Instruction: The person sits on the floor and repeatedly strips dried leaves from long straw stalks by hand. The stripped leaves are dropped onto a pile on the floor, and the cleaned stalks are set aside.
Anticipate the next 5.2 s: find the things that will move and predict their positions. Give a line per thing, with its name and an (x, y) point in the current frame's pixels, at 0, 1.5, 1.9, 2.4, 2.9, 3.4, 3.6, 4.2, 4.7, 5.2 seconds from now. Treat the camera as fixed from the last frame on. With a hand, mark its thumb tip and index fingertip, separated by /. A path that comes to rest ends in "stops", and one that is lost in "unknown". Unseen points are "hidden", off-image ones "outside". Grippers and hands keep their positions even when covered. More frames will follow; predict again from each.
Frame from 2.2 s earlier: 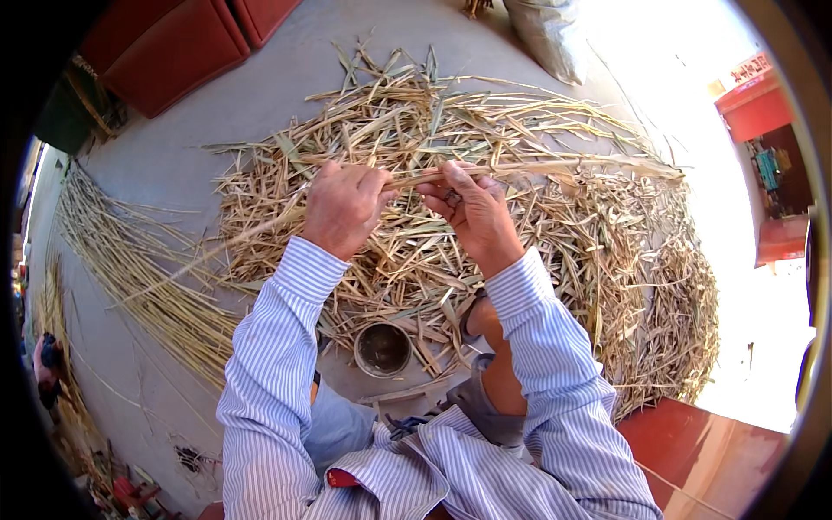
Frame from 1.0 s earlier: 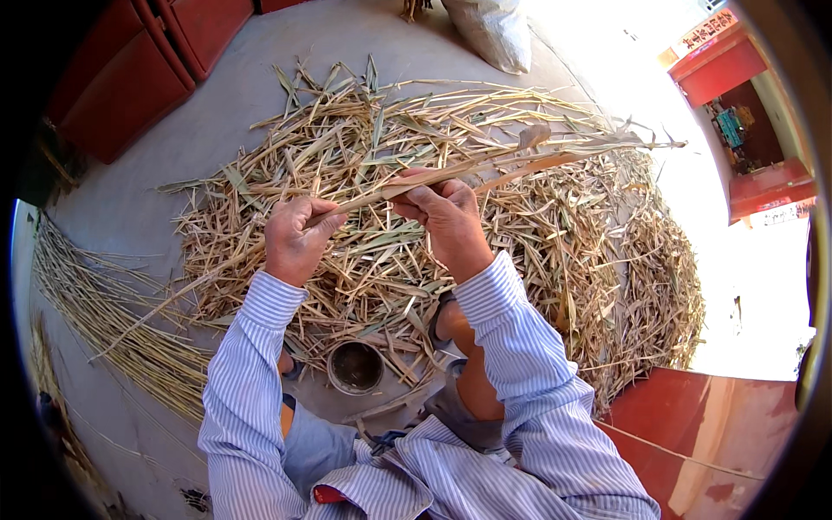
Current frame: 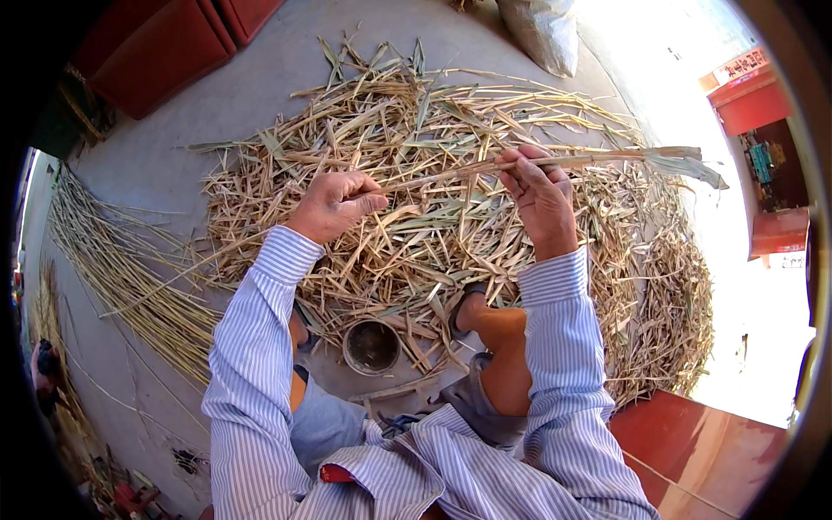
thin dried straw stalk: (422, 179) (431, 176) (419, 178) (416, 178) (418, 178) (428, 171) (417, 172) (423, 186) (416, 202) (415, 189)
left hand: (385, 205)/(375, 200) (393, 195)/(380, 188) (383, 203)/(364, 187) (338, 150)/(332, 156) (375, 195)/(359, 194) (387, 189)/(370, 183) (370, 190)/(356, 185) (411, 195)/(404, 192) (352, 173)/(331, 163) (404, 196)/(397, 196)
right hand: (527, 159)/(522, 148) (522, 157)/(508, 163) (527, 154)/(515, 164) (534, 154)/(522, 163) (520, 150)/(509, 160) (522, 150)/(512, 153) (529, 152)/(519, 153) (466, 162)/(452, 163) (518, 159)/(507, 154) (481, 162)/(473, 166)

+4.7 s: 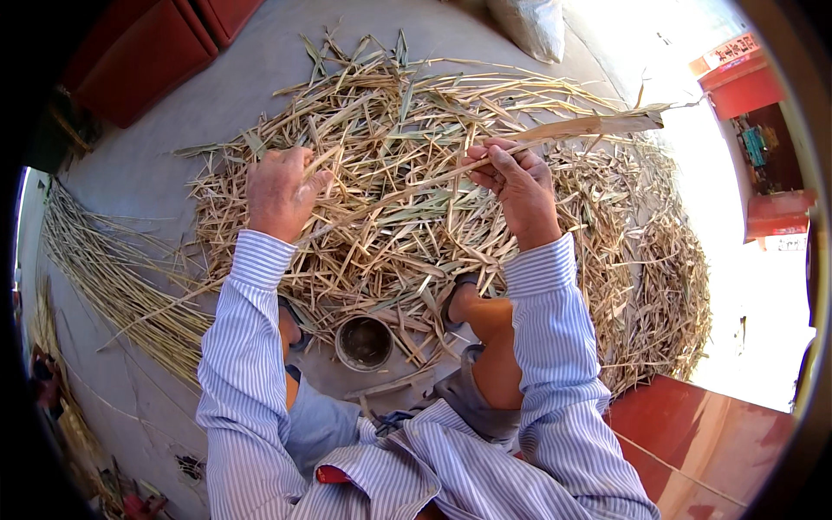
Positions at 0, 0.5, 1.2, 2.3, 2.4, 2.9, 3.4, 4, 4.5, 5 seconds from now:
thin dried straw stalk: (397, 195) (394, 182) (393, 177) (384, 160) (385, 160) (378, 171) (362, 157) (379, 188) (398, 184) (380, 182)
left hand: (330, 169)/(308, 160) (383, 189)/(377, 189) (388, 198)/(371, 180) (332, 181)/(317, 187) (325, 182)/(311, 188) (365, 184)/(350, 184) (348, 168)/(331, 168) (368, 202)/(357, 198) (398, 194)/(387, 192) (365, 163)/(357, 165)
right hand: (499, 146)/(488, 141) (461, 150)/(453, 155) (476, 140)/(468, 151) (533, 132)/(519, 134) (534, 132)/(522, 133) (516, 132)/(499, 139) (486, 151)/(480, 167) (486, 137)/(471, 145) (467, 138)/(451, 152) (454, 149)/(431, 169)

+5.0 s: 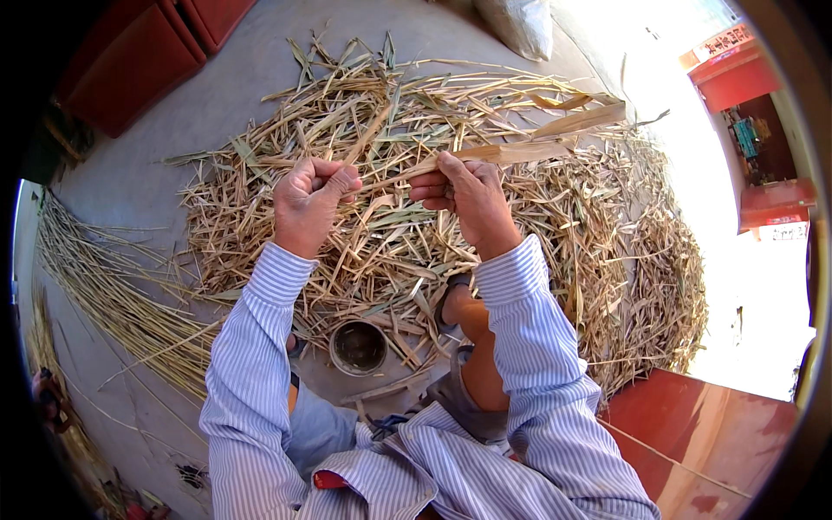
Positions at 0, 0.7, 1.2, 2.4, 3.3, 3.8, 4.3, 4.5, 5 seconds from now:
thin dried straw stalk: (370, 187) (376, 204) (374, 206) (354, 205) (240, 261) (231, 260) (128, 304) hidden hidden
left hand: (354, 168)/(347, 170) (366, 212)/(356, 212) (365, 214)/(353, 218) (347, 214)/(334, 213) (287, 238)/(282, 237) (274, 266)/(267, 262) (125, 287)/(120, 286) (154, 333)/(154, 333) (297, 320)/(286, 309)
right hand: (444, 152)/(422, 172) (484, 139)/(470, 154) (428, 175)/(426, 173) (557, 160)/(557, 161) (524, 156)/(517, 152) (513, 211)/(510, 212) (272, 294)/(272, 298) (226, 367)/(231, 359) (339, 276)/(341, 266)

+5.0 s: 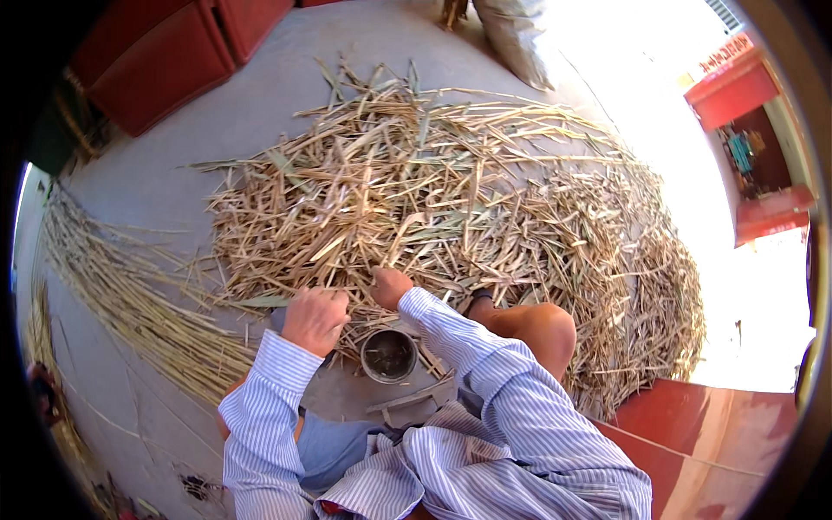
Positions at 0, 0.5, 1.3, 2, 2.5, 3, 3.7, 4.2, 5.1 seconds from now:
thick dried straw stalk: hidden hidden hidden hidden (489, 175) (526, 130) (550, 178) (532, 167) (470, 179)
left hand: (349, 321)/(339, 309) (354, 317)/(349, 303) (364, 310)/(364, 286) (355, 320)/(351, 300) (359, 319)/(355, 299) (381, 250)/(378, 226) (383, 196)/(383, 176) (366, 176)/(364, 159) (397, 204)/(399, 175)
right hand: (376, 287)/(378, 278) (374, 222)/(371, 201) (491, 207)/(489, 206) (444, 183)/(447, 186) (489, 168)/(483, 170) (521, 115)/(518, 127) (478, 173)/(463, 181) (510, 198)/(511, 203) (485, 171)/(476, 178)

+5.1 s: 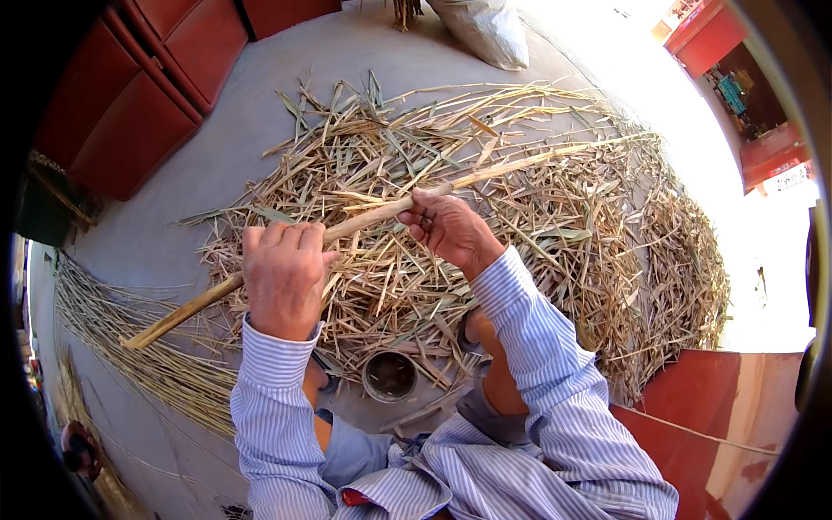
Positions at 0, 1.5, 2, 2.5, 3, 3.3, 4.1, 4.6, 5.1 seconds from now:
thick dried straw stalk: (403, 204) (351, 209) (371, 210) (377, 206) (373, 207) (381, 206) (384, 204) (382, 201) (367, 208)
left hand: (325, 254)/(316, 229) (296, 244)/(281, 224) (298, 234)/(277, 221) (261, 235)/(244, 232) (262, 259)/(252, 240) (201, 242)/(192, 249) (195, 222)/(191, 223) (305, 242)/(291, 234) (321, 235)/(306, 226)
right hand: (426, 185)/(419, 195) (460, 161)/(459, 179) (429, 176)/(426, 193) (449, 169)/(444, 181) (460, 162)/(454, 179) (458, 164)/(454, 180) (446, 172)/(438, 188) (457, 170)/(449, 177) (440, 170)/(427, 175)

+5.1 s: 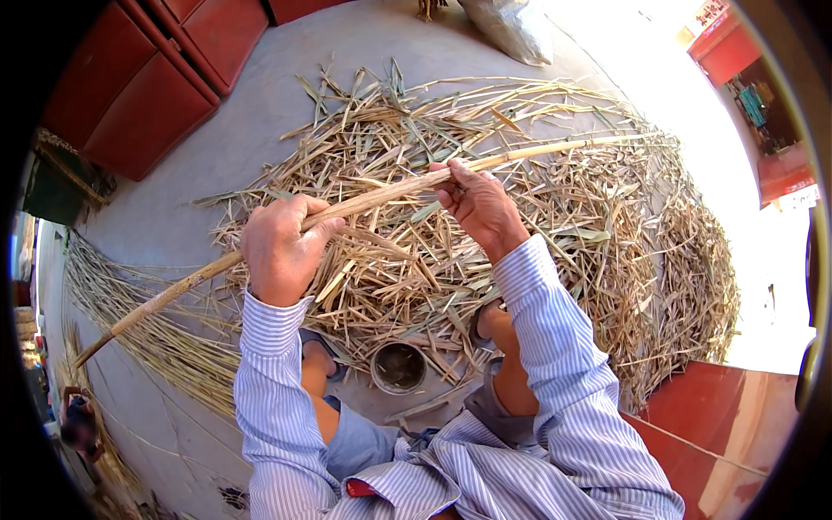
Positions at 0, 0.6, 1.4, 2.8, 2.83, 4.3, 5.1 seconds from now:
thick dried straw stalk: (383, 195) (404, 188) (421, 195) (421, 175) (418, 175) (419, 185) (437, 174)
left hand: (334, 221)/(319, 211) (348, 220)/(332, 205) (363, 207)/(350, 204) (302, 212)/(287, 209) (310, 215)/(292, 208) (378, 221)/(354, 205) (329, 218)/(319, 216)
right hand: (460, 160)/(446, 164) (479, 154)/(468, 161) (483, 158)/(479, 171) (557, 141)/(548, 140) (556, 141)/(547, 140) (525, 139)/(514, 140) (516, 139)/(507, 138)

